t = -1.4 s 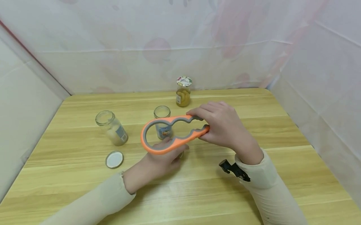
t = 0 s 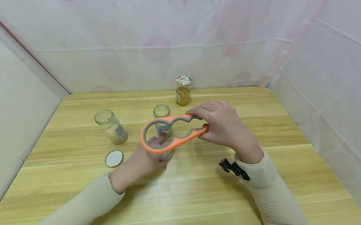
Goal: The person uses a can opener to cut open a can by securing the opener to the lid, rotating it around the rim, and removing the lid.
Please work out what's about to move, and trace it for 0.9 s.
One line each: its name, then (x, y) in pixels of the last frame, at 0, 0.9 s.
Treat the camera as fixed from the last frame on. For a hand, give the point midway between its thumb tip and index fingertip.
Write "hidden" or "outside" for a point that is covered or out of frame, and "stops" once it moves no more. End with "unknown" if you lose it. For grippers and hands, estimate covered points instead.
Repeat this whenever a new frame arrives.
left hand: (170, 154) (180, 149)

